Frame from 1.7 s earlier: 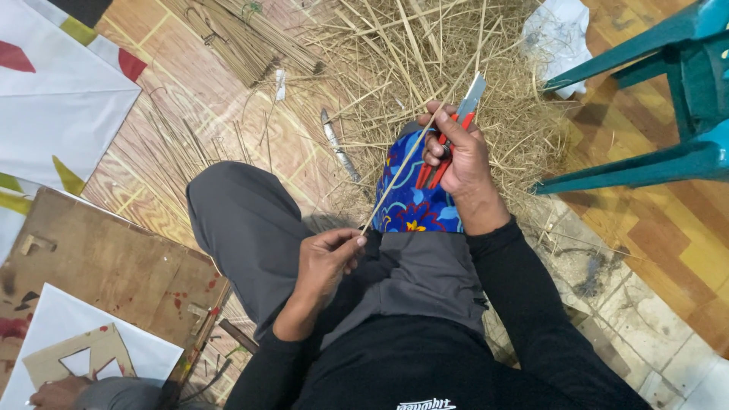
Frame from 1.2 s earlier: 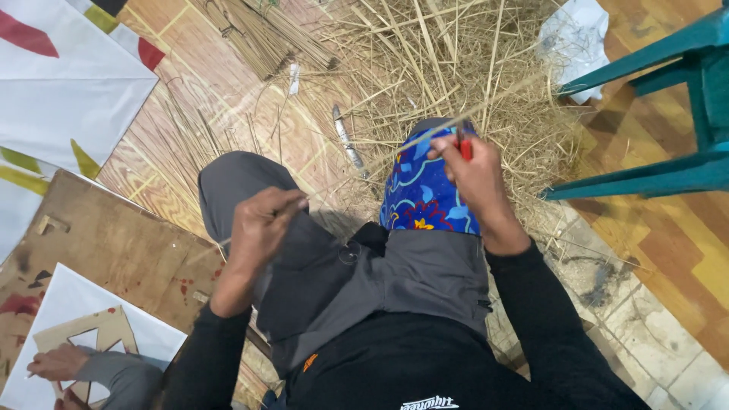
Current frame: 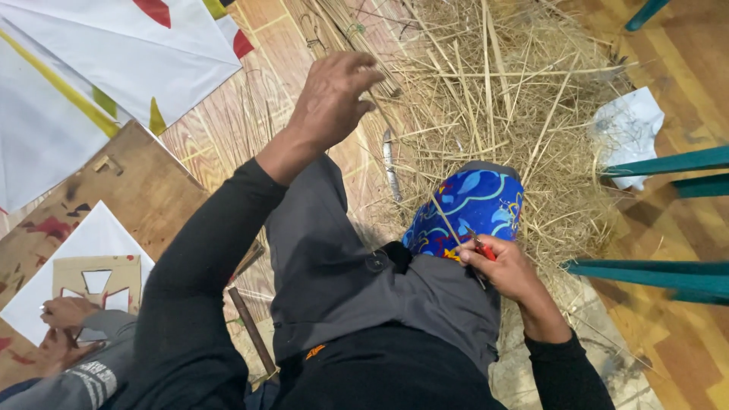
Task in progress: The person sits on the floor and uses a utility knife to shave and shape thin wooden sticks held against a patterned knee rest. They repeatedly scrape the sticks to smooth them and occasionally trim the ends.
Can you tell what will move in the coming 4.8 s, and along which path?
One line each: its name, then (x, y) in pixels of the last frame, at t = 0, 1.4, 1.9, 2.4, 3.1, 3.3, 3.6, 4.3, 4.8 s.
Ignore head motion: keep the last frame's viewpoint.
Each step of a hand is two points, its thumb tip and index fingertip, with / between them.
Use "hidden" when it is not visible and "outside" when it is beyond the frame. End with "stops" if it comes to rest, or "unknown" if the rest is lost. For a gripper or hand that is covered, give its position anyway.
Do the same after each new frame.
red utility knife: (485, 251) (499, 241) (507, 239) (492, 242) stops
thin wooden stick: (419, 173) (534, 184) (532, 176) (525, 183) (518, 193) (517, 194) (519, 193) (492, 212) (446, 246)
left hand: (374, 105)/(383, 77) (459, 240)/(463, 226) (466, 230)/(469, 233) (461, 237)/(463, 240) (450, 247)/(451, 247) (450, 247)/(450, 248) (454, 246)/(455, 246) (418, 269)/(421, 269) (365, 304)/(369, 312)
right hand: (461, 254)/(459, 254) (484, 216)/(483, 214) (502, 232)/(510, 218) (484, 245)/(481, 232) (485, 243)/(483, 233) (483, 245)/(481, 234) (482, 247)/(480, 235) (484, 244)/(483, 235) (488, 242)/(487, 239)

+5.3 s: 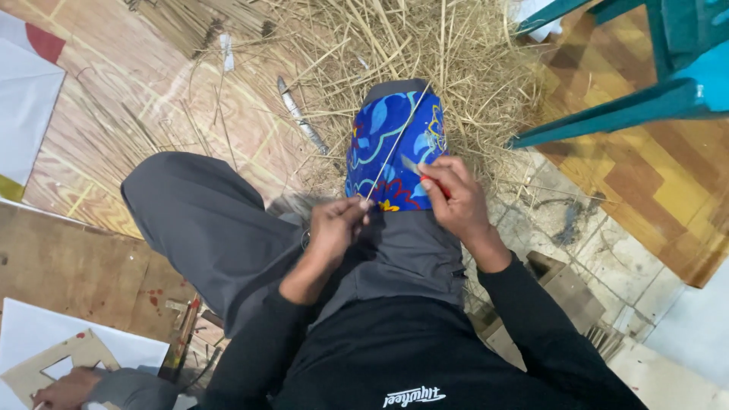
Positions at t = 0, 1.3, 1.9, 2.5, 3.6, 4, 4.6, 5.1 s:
red utility knife: (429, 181) (422, 171) (423, 172) (424, 171) (470, 164) (452, 163) (447, 146) (452, 167)
thin wooden stick: (415, 110) (425, 115) (402, 158) (388, 182) (397, 170) (408, 171) (359, 226) (422, 102)
left hand: (367, 204)/(369, 203) (376, 202)/(378, 201) (349, 251)/(353, 249) (335, 279)/(338, 275) (334, 268)/(337, 260) (344, 264)/(347, 262) (284, 333)/(292, 331) (374, 191)/(377, 186)
right hand: (424, 180)/(419, 166) (415, 174)/(409, 167) (415, 176)/(412, 167) (416, 172)/(413, 163) (485, 143)/(480, 145) (445, 161)/(446, 147) (444, 143)/(446, 132) (443, 162)/(442, 144)

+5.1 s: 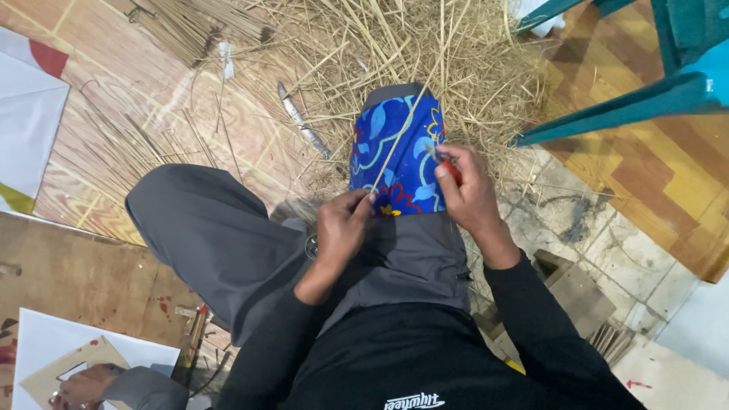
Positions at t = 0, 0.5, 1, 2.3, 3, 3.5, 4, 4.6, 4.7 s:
red utility knife: (450, 171) (426, 173) (419, 176) (417, 172) (424, 179) stops
thin wooden stick: (418, 105) (432, 94) (433, 94) (422, 109) (440, 99) (435, 100) (426, 115) stops
left hand: (372, 196)/(375, 191) (388, 179)/(392, 181) (393, 177)/(397, 180) (381, 197)/(383, 195) (395, 181)/(401, 186) (393, 183)/(398, 186) (383, 204)/(387, 203) (379, 211)/(383, 212) (381, 208)/(384, 209)
right hand: (440, 166)/(439, 147) (420, 177)/(413, 165) (414, 182)/(404, 169) (411, 175)/(405, 166) (419, 185)/(412, 172) stops

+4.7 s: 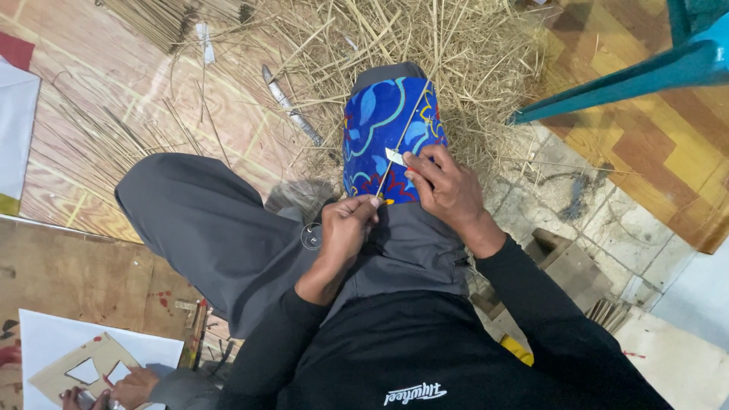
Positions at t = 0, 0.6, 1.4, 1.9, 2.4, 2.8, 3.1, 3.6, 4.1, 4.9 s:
red utility knife: (417, 166) (417, 167) (418, 166) (418, 165) (426, 157) (463, 155) (454, 185) (422, 166) (419, 159) (421, 158)
thin wooden stick: (417, 105) (401, 140) (376, 193) (364, 212) (339, 238) (322, 160) (417, 84) (438, 70) (432, 85) (376, 183)
left hand: (375, 201)/(378, 201) (354, 242)/(358, 242) (321, 297)/(329, 302) (309, 321)/(318, 323) (268, 354)/(274, 348) (288, 269)/(290, 265) (368, 186)/(369, 181) (389, 162)/(392, 163) (379, 179)/(382, 179) (317, 284)/(323, 283)
right hand: (410, 175)/(403, 161) (408, 173)/(406, 163) (412, 169)/(409, 152) (412, 166)/(410, 151) (417, 161)/(418, 144) (459, 142)/(458, 129) (454, 155)/(442, 148) (415, 170)/(409, 155) (410, 165)/(404, 149) (414, 162)/(410, 144)

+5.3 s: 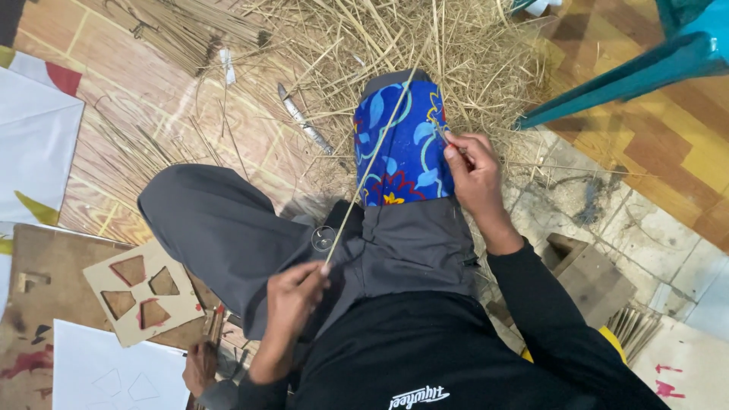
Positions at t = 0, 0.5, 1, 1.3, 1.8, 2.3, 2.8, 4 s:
red utility knife: (457, 151) (425, 166) (419, 161) (421, 160) (423, 160) (422, 159) (426, 155) (420, 159)
thin wooden stick: (370, 167) (442, 79) (432, 81) (430, 92) (435, 89) (416, 122) (375, 186) (429, 91)
left hand: (326, 267)/(330, 265) (393, 162)/(394, 164) (387, 170)/(387, 173) (386, 186)/(382, 177) (384, 183)/(383, 171) (363, 217)/(362, 208) (315, 284)/(314, 277) (376, 181)/(376, 182)
right hand: (449, 150)/(447, 135) (419, 168)/(412, 157) (413, 166)/(405, 153) (415, 166)/(407, 152) (416, 164)/(409, 151) (416, 163)/(410, 152) (418, 160)/(417, 145) (413, 164)/(406, 150)

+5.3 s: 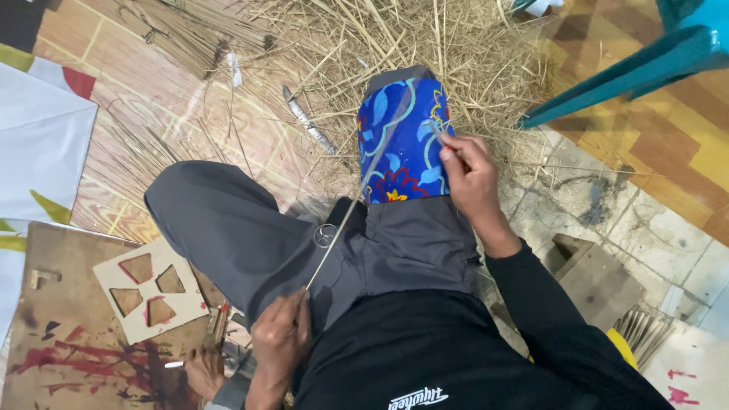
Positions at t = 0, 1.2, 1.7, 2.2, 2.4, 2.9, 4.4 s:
red utility knife: (450, 149) (443, 130) (450, 168) (417, 156) (422, 137) (468, 77) (445, 132)
thin wooden stick: (358, 196) (349, 226) (358, 130) (415, 73) (416, 71) (434, 71) (483, 44)
left hand: (305, 295)/(304, 290) (274, 339)/(276, 334) (347, 221)/(347, 219) (378, 186)/(378, 184) (377, 188)/(378, 185) (376, 188)/(377, 183) (403, 154)/(406, 151)
right hand: (446, 152)/(443, 137) (436, 132)/(435, 118) (425, 147)/(421, 147) (388, 138)/(392, 139) (396, 115)/(400, 116) (443, 51)/(446, 51) (414, 130)/(419, 119)

